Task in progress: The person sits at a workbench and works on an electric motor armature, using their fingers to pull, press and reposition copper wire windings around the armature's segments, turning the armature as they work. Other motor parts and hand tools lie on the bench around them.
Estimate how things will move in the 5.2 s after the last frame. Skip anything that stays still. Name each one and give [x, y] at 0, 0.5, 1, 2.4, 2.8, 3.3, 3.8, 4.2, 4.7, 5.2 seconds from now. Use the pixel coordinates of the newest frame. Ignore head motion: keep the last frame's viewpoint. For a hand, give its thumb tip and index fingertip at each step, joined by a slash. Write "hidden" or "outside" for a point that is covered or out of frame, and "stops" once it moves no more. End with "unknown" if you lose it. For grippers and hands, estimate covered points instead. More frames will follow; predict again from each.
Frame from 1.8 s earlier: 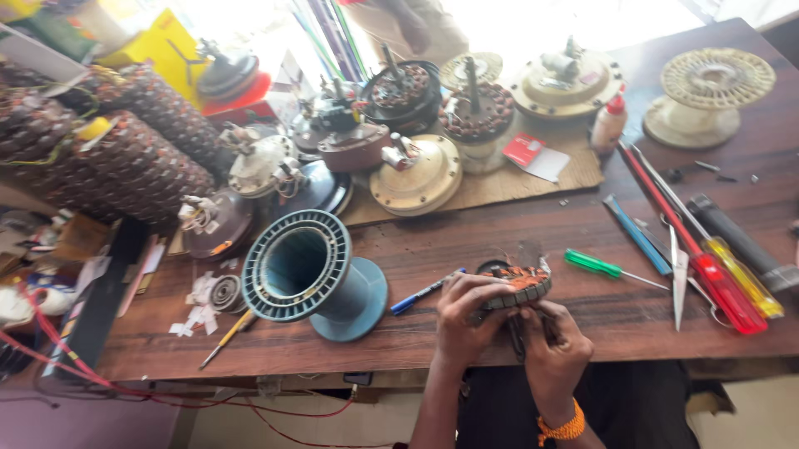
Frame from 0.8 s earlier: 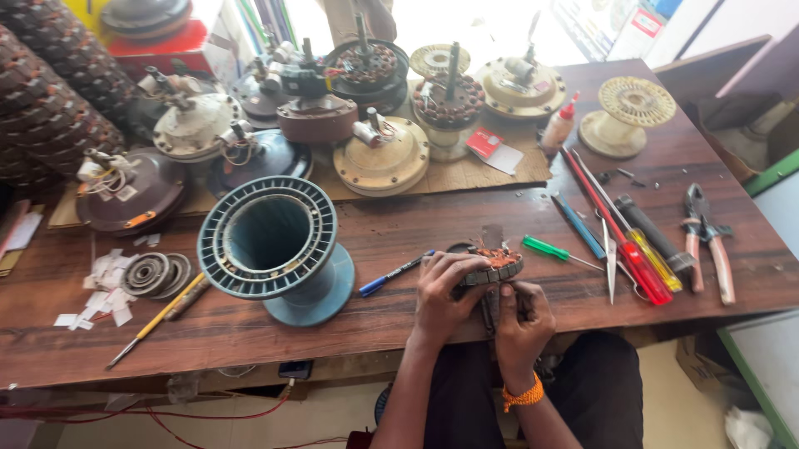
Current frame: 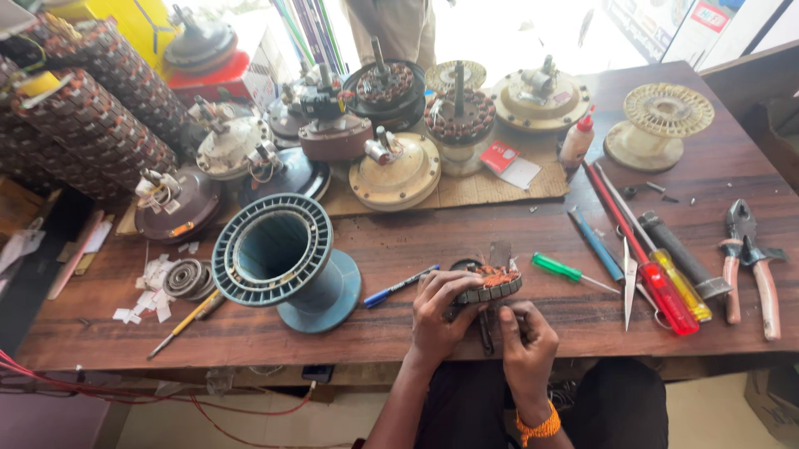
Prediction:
motor armature with copper windings and shaft: [486, 288] [460, 285] [457, 273] [450, 286] [460, 283] [471, 282] [477, 282] [480, 281] [496, 294] [497, 290]
left hand: [485, 303]/[478, 280] [459, 302]/[448, 280] [450, 276]/[443, 254] [446, 304]/[445, 275] [464, 316]/[452, 273] [470, 297]/[467, 274] [479, 294]/[472, 277] [482, 293]/[476, 275] [486, 311]/[486, 290] [496, 310]/[494, 287]
right hand: [504, 303]/[501, 311] [476, 307]/[474, 317] [463, 285]/[465, 312] [501, 300]/[486, 323] [518, 295]/[503, 312] [530, 291]/[514, 309] [522, 293]/[510, 309] [510, 297]/[500, 304] [551, 326]/[546, 340] [529, 312]/[519, 317]

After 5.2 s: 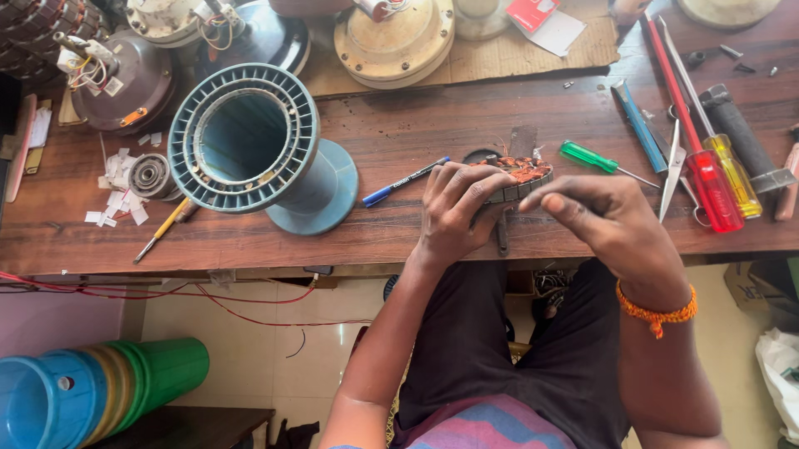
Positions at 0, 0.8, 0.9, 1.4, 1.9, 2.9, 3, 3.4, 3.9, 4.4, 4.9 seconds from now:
motor armature with copper windings and shaft: [509, 181] [510, 179] [507, 182] [496, 179] [485, 174] [495, 177] [495, 177] [492, 174] [494, 180] [485, 172] [479, 173]
left hand: [506, 202]/[508, 177] [509, 171]/[513, 152] [504, 172]/[509, 161] [479, 185]/[489, 175] [467, 173]/[484, 157] [495, 196]/[493, 164] [494, 197]/[489, 169] [486, 195]/[482, 169] [491, 198]/[483, 172] [471, 198]/[484, 167] [469, 191]/[470, 165]
right hand: [545, 205]/[532, 210] [530, 138]/[521, 151] [528, 141]/[525, 149] [527, 191]/[527, 180] [494, 215]/[491, 210] [516, 200]/[514, 192] [519, 197]/[516, 191] [507, 196]/[504, 191] [505, 197]/[505, 192] [483, 200]/[483, 191] [473, 203]/[469, 196]

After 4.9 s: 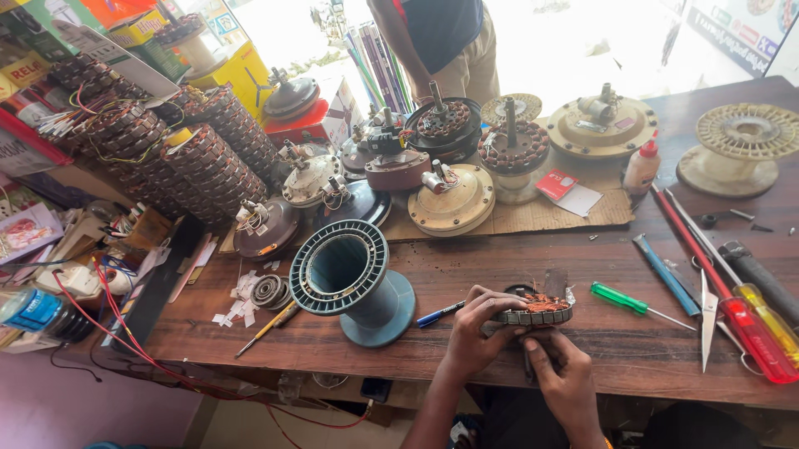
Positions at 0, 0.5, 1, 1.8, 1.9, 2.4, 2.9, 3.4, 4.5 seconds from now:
motor armature with copper windings and shaft: [532, 313] [533, 315] [539, 313] [557, 319] [556, 318] [553, 320] [551, 308] [529, 308] [527, 305]
left hand: [522, 329]/[520, 305] [532, 329]/[523, 305] [539, 327]/[531, 304] [552, 336]/[545, 311] [556, 336]/[547, 309] [561, 337]/[553, 309] [558, 306]/[546, 289] [527, 296]/[532, 292] [508, 307]/[518, 294]
right hand: [529, 343]/[527, 336] [551, 339]/[538, 337] [560, 340]/[545, 333] [587, 349]/[579, 349] [591, 357]/[579, 350] [573, 317]/[574, 308] [553, 292]/[565, 284] [552, 299]/[560, 293] [525, 336]/[530, 334]

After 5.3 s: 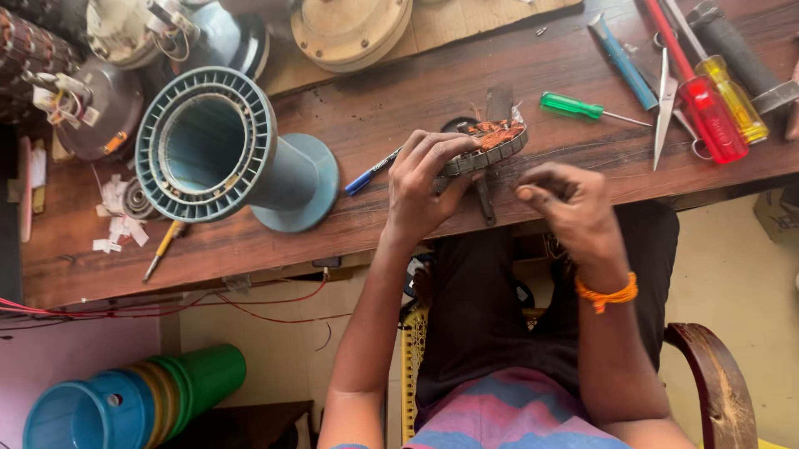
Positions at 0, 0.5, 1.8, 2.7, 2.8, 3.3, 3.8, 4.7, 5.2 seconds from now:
motor armature with copper windings and shaft: [483, 147] [480, 155] [479, 146] [481, 144] [481, 144] [478, 144] [473, 156] [468, 156] [470, 147]
left hand: [476, 175]/[471, 145] [485, 169]/[475, 145] [462, 152]/[470, 134] [472, 166]/[480, 127] [478, 177]/[478, 130] [478, 163]/[468, 137] [472, 173]/[461, 149] [468, 174]/[456, 147] [467, 165]/[455, 139]
right hand: [515, 187]/[518, 184] [507, 143]/[511, 135] [480, 175]/[487, 164] [482, 185]/[483, 182] [492, 184]/[490, 182] [496, 168]/[491, 163] [484, 184]/[484, 178] [487, 184]/[493, 179] [495, 172]/[500, 167]

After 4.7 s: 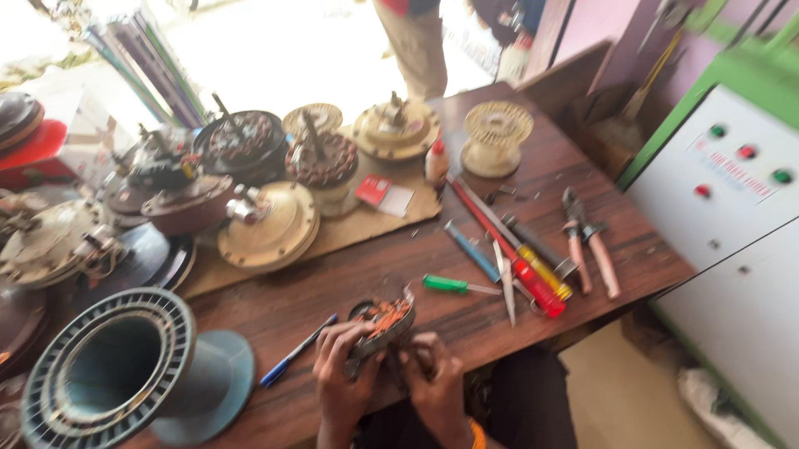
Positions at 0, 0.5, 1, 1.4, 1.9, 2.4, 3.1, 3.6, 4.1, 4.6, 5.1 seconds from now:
motor armature with copper windings and shaft: [381, 331] [381, 322] [382, 317] [385, 317] [379, 322] [399, 325] [403, 317] [393, 325] stops
left hand: [383, 348]/[368, 325] [380, 340]/[366, 318] [381, 337]/[368, 315] [385, 338]/[379, 316] [378, 350]/[373, 322] [409, 341]/[391, 321] [402, 309]/[397, 289] [379, 332]/[385, 321] [379, 331]/[387, 318] [407, 347]/[397, 316] [407, 341]/[395, 316]
right hand: [403, 354]/[408, 348] [407, 342]/[410, 337] [409, 337]/[410, 330] [408, 339]/[406, 332] [410, 342]/[414, 337] [429, 335]/[429, 329] [404, 294]/[418, 285] [394, 347]/[402, 338] [402, 346]/[409, 342] [443, 337]/[445, 333] [420, 317]/[425, 312]

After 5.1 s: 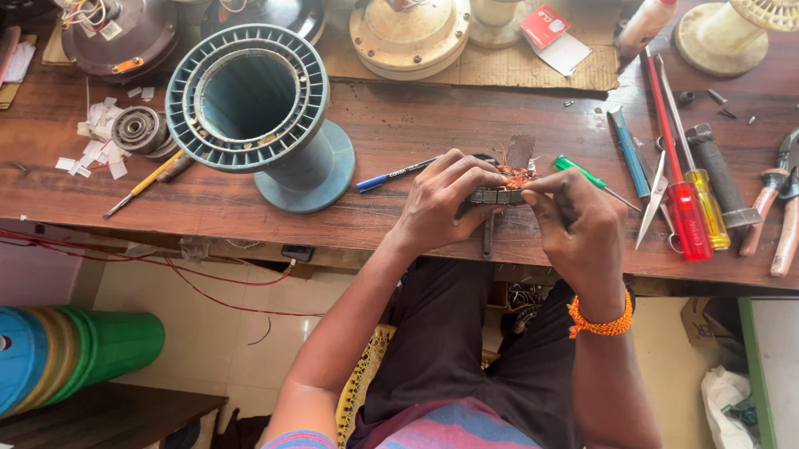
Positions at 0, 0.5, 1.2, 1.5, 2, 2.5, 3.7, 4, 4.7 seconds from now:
left hand: [499, 209]/[503, 180] [506, 171]/[508, 149] [484, 210]/[498, 171] [496, 210]/[502, 176] [504, 204]/[507, 173] [504, 167]/[510, 158] [491, 208]/[503, 168] [503, 210]/[502, 180] [513, 175]/[512, 148]
right hand: [528, 191]/[536, 189] [503, 150]/[518, 144] [482, 218]/[489, 218] [530, 215]/[536, 210] [520, 167]/[522, 160] [507, 154]/[520, 147] [494, 223]/[498, 223] [542, 211]/[548, 206] [512, 147]/[533, 143]

